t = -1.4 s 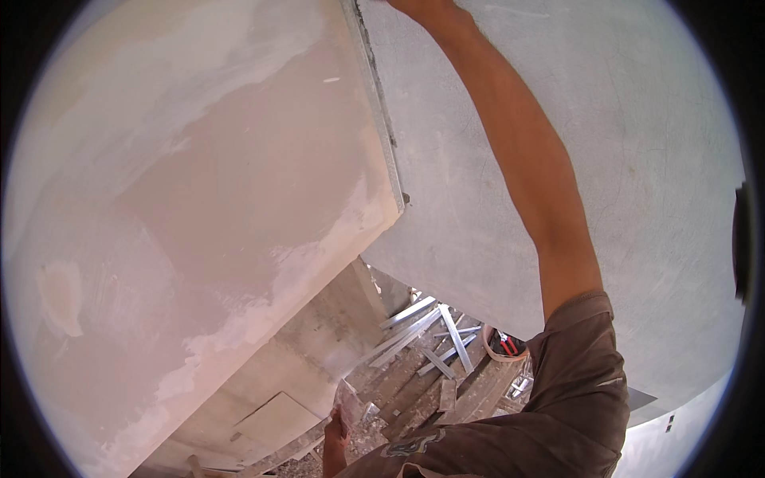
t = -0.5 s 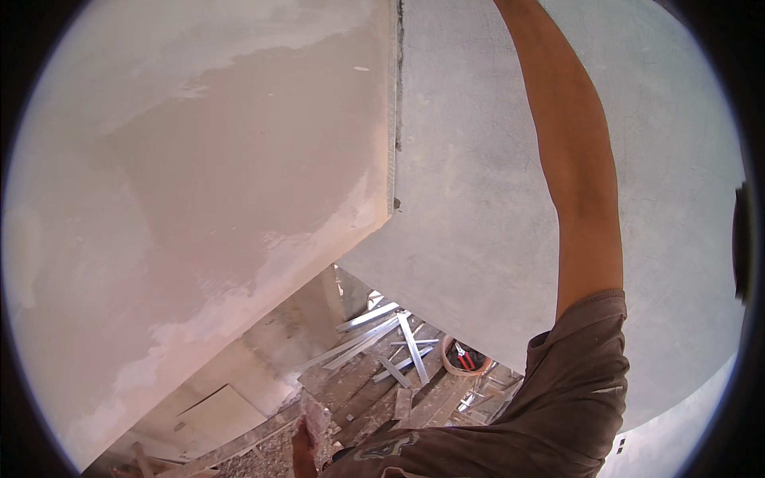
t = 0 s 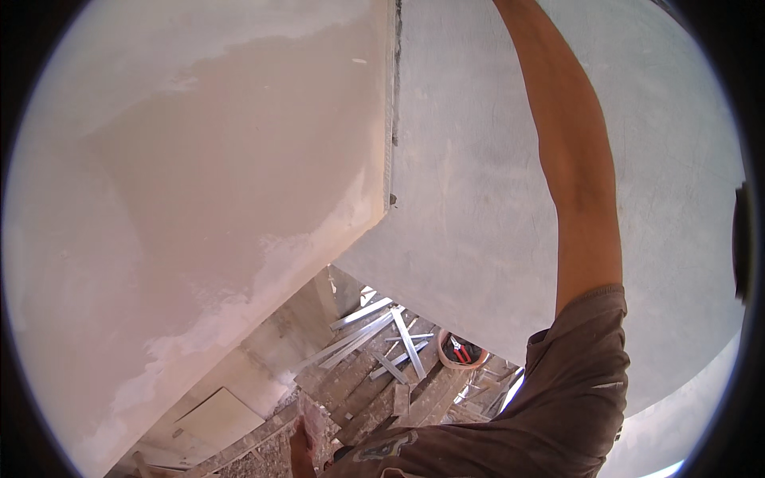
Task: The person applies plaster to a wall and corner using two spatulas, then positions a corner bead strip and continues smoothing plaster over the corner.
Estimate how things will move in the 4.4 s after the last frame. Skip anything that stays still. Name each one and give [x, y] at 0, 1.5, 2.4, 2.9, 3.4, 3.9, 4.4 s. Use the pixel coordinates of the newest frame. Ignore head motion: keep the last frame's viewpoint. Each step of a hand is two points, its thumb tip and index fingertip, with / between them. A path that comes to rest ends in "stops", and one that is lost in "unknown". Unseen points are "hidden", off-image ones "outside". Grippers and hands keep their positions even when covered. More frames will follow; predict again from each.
red spatula heavily coated with plaster: [314, 424] [319, 420] [318, 365] [344, 384] [325, 369] [333, 348] [316, 353]
red spatula with plaster-smeared edge: hidden [412, 246] [406, 335] [399, 336] [426, 315] [376, 402] [371, 382]
left hand: [298, 419]/[306, 432] [301, 416]/[311, 417] [322, 389]/[314, 379] [340, 395]/[340, 380] [310, 383]/[317, 367] [328, 376]/[347, 363] [311, 380]/[323, 369]
right hand: outside [415, 256]/[407, 231] [417, 344]/[412, 337] [411, 344]/[405, 335] [420, 345]/[419, 330] [393, 401]/[378, 389] [390, 392]/[377, 373]

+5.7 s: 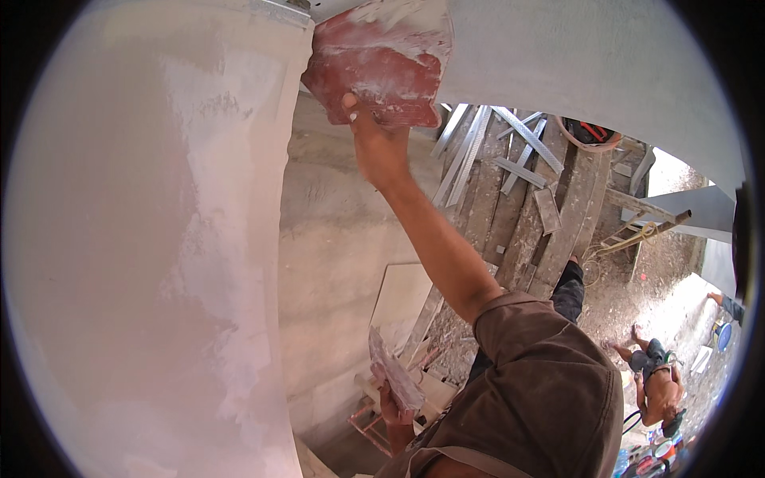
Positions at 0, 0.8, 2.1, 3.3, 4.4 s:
red spatula heavily coated with plaster: [394, 370] [397, 362] [415, 361] [435, 320] [410, 329]
red spatula with plaster-smeared edge: [380, 65] [359, 135] [376, 64] [411, 62] [364, 57]
left hand: [383, 382]/[390, 371] [385, 376]/[392, 361] [406, 377]/[409, 365] [422, 331]/[426, 316] [399, 340]/[402, 326]
right hand: [349, 95]/[357, 92] [348, 177]/[345, 172] [342, 101]/[345, 90] [435, 77]/[430, 83] [350, 48]/[367, 49]

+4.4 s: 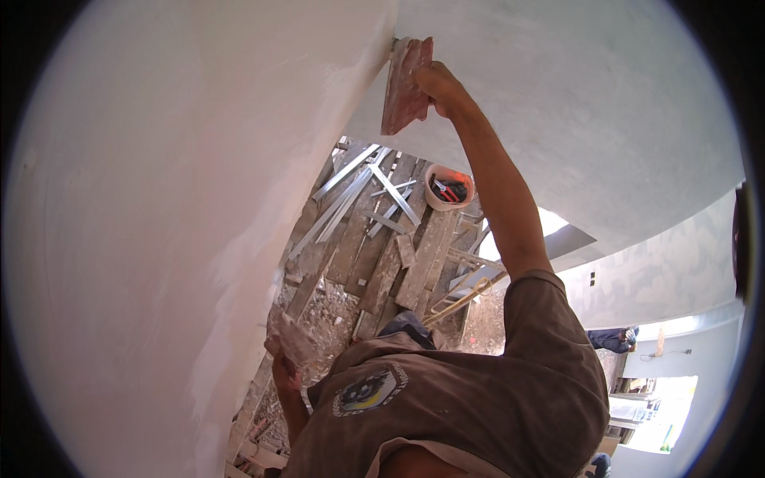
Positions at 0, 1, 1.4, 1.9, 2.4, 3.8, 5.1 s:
red spatula heavily coated with plaster: [290, 338] [294, 341] [275, 360] [274, 379] [260, 396] [247, 416] [248, 421]
red spatula with plaster-smeared edge: [406, 84] [415, 101] [378, 134] [391, 110] [370, 105] [342, 151] [245, 323]
left hand: [281, 349]/[280, 337] [282, 350]/[283, 339] [269, 369]/[269, 359] [269, 392]/[268, 381] [266, 422]/[257, 405] [239, 426]/[243, 424] [238, 436]/[242, 435]
right hand: [410, 76]/[406, 82] [425, 114]/[416, 105] [376, 151]/[385, 140] [387, 121]/[398, 118] [361, 113]/[368, 108] [323, 164]/[325, 155] [246, 344]/[241, 321]

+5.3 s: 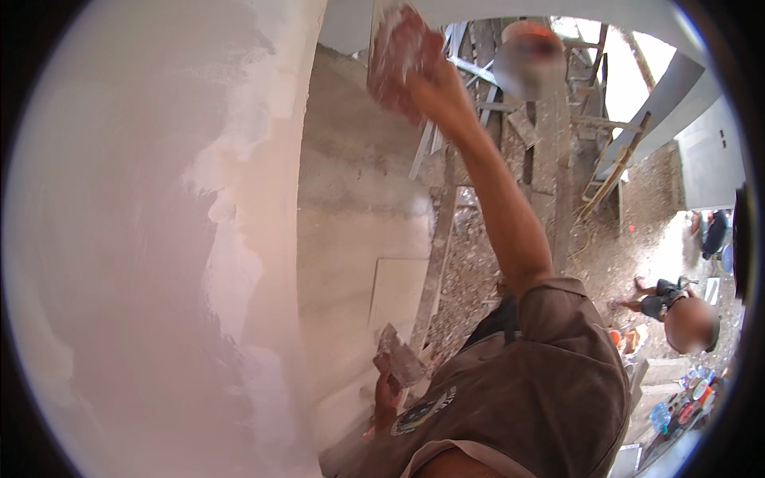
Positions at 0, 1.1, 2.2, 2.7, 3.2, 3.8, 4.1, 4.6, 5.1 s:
red spatula heavily coated with plaster: [399, 356] [417, 328] [404, 320] [416, 300] [438, 306] [444, 301] [483, 272] [491, 245] [529, 244]
red spatula with plaster-smeared edge: [402, 60] outside [485, 220] [501, 266] [489, 268] [531, 224] [550, 259] [550, 278] [624, 220]
left hand: [389, 366]/[393, 359] [407, 342]/[411, 330] [392, 333]/[395, 319] [412, 321]/[414, 309] [433, 324]/[434, 311] [432, 318]/[434, 306] [457, 288]/[472, 274] [483, 275]/[484, 250] [517, 260]/[525, 256]
right hand: [405, 83]/[398, 76] outside [487, 228]/[478, 227] [517, 262]/[514, 259] [506, 263]/[501, 260] [551, 235]/[545, 225] [549, 277]/[545, 256] [555, 312]/[553, 273] [629, 240]/[634, 224]

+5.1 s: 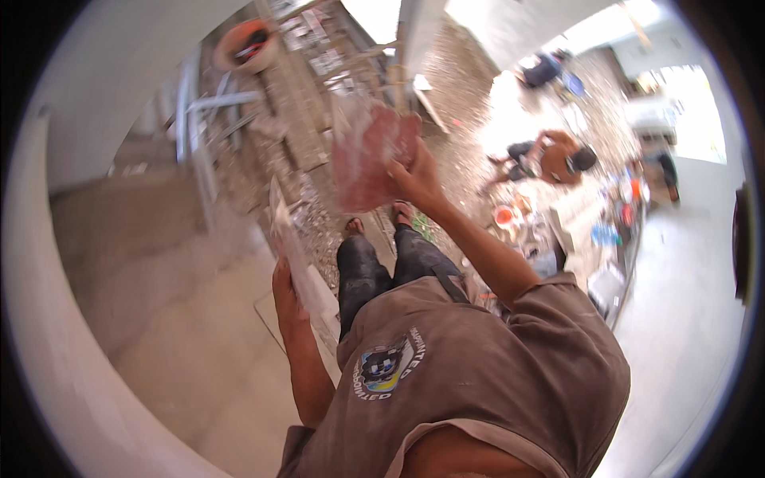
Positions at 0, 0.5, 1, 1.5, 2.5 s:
red spatula heavily coated with plaster: [290, 239] [285, 192] [349, 165] [345, 178] [391, 142]
red spatula with plaster-smeared edge: [371, 149] [338, 211] [402, 204] [414, 132] [414, 138]
left hand: [286, 261]/[295, 250] [304, 225]/[316, 192] [335, 168]/[336, 164] [332, 186]/[329, 178] [378, 146]/[378, 133]
right hand: [387, 164]/[388, 144] [351, 211]/[359, 185] [418, 229]/[404, 206] [415, 148]/[418, 141] [416, 136]/[417, 129]

